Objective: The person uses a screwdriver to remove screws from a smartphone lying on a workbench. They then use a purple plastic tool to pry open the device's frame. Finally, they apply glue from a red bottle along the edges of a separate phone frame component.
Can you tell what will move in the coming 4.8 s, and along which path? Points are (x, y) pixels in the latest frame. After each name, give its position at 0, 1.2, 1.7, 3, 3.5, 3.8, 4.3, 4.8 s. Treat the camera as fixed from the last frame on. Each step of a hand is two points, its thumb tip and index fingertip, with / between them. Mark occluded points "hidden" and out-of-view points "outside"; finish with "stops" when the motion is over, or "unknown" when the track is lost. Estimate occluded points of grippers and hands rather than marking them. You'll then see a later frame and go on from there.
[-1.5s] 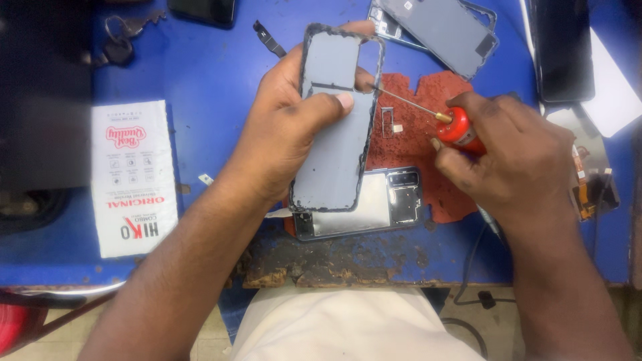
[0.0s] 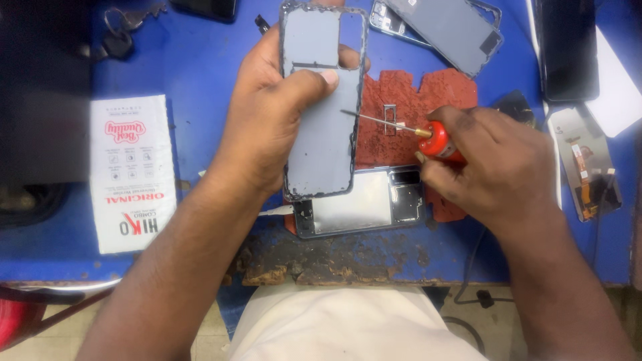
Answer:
gray phone back cover with camera cutout: (322, 103) (312, 101) (307, 97) (302, 88) (296, 86) (295, 85) (291, 84) (288, 82)
red rotary glue remover tool with metal rod: (440, 142) (431, 147) (431, 148) (424, 155) stops
left hand: (328, 80)/(336, 27) (313, 75)/(319, 28) (307, 70)/(315, 32) (299, 61)/(306, 25) (290, 58)/(301, 20) (288, 57)/(297, 18) (285, 56)/(292, 15) (283, 52)/(290, 18)
right hand: (426, 154)/(443, 115) (419, 156)/(433, 120) (418, 158)/(430, 122) (410, 166)/(423, 129) stops

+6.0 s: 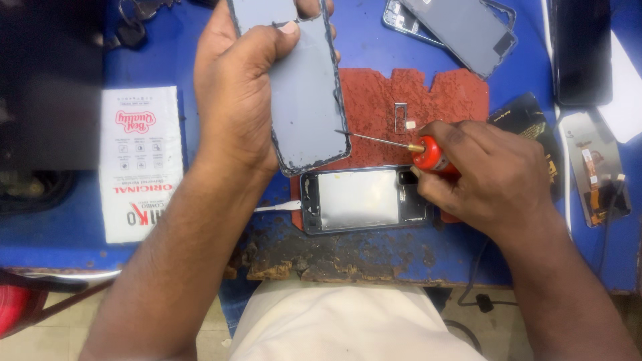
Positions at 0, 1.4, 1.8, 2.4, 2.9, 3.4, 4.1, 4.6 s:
gray phone back cover with camera cutout: (298, 70) (299, 71) (298, 71) (295, 70) (292, 70) (288, 66) (271, 61) (260, 55)
left hand: (289, 36)/outside (291, 35)/outside (289, 35)/outside (285, 35)/outside (281, 35)/outside (277, 34)/outside (250, 21)/outside (231, 17)/outside
right hand: (421, 168)/(436, 129) (422, 167)/(433, 128) (419, 168)/(432, 129) (422, 167)/(432, 130) (423, 168)/(432, 131) (422, 169)/(429, 131) (412, 166)/(427, 126) (405, 166)/(422, 125)

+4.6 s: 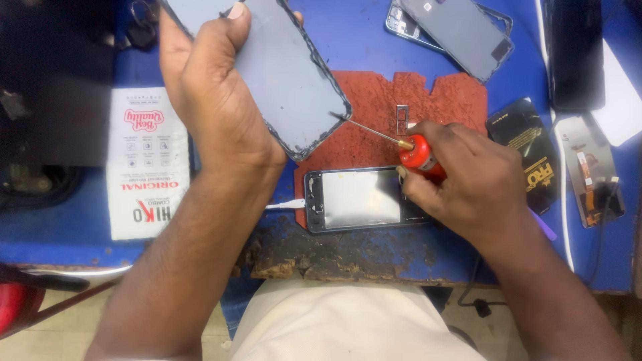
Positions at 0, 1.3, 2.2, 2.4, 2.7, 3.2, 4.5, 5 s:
gray phone back cover with camera cutout: (264, 56) (309, 43) (292, 19) (289, 20) (287, 18) stops
red rotary glue remover tool with metal rod: (420, 155) (437, 141) (435, 142) (435, 142) (433, 143) (429, 147) (424, 151) (424, 152)
left hand: (236, 20)/outside (315, 39)/outside (336, 64)/outside (335, 65)/outside (333, 64)/outside (332, 61)/outside (329, 58)/outside (327, 56)/outside
right hand: (406, 166)/(422, 125) (425, 155)/(403, 113) (419, 151)/(432, 118) (419, 150)/(432, 117) (415, 153)/(430, 119) (412, 156)/(425, 122) (409, 162)/(419, 125) (406, 163)/(418, 126)

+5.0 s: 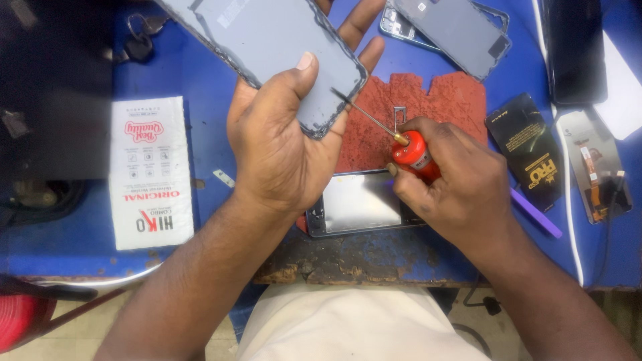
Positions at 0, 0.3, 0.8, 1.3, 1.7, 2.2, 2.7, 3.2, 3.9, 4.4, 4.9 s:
red rotary glue remover tool with metal rod: (414, 154) (413, 155) (411, 156) (408, 159) (401, 167) (395, 171) (391, 174) (388, 175) (383, 179) (386, 177) (382, 181)
left hand: (310, 65)/outside (308, 64)/outside (309, 64)/outside (310, 66)/outside (310, 69)/outside (310, 68)/outside (307, 68)/outside (267, 40)/(311, 7) (181, 62)/(302, 47) (175, 58)/(293, 38) (175, 57)/(294, 38)
right hand: (397, 166)/(408, 129) (398, 167)/(406, 131) (395, 167)/(406, 132) (394, 172)/(402, 132) (388, 178)/(395, 138) (381, 185)/(387, 144) (375, 189)/(382, 150) (374, 191)/(381, 150) (368, 192)/(377, 152) stops

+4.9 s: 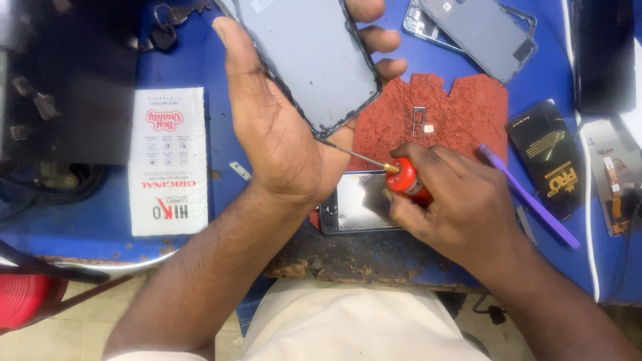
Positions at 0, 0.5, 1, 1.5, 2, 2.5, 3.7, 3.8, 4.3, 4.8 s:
gray phone back cover with camera cutout: (293, 26) (308, 14) (322, 45) (323, 50) (336, 56) (346, 58) (343, 81) stops
red rotary glue remover tool with metal rod: (406, 179) (454, 156) (457, 154) (450, 158) (445, 164) (445, 166) (449, 164) (450, 164) (448, 169) (443, 175)
left hand: (216, 44)/(333, 29) (311, 74)/(338, 20) (390, 125)/outside (404, 138)/outside (411, 143)/outside (420, 146)/(331, 9) (423, 148)/(349, 34) (425, 148)/(348, 34) (429, 145)/(350, 34) (426, 151)/(348, 37)
right hand: (393, 193)/(403, 151) (424, 166)/(442, 126) (430, 165)/(451, 126) (424, 170)/(443, 128) (420, 178)/(436, 137) (422, 182)/(434, 142) (426, 181)/(438, 138) (427, 181)/(439, 138) (427, 186)/(436, 144) (420, 193)/(431, 150)

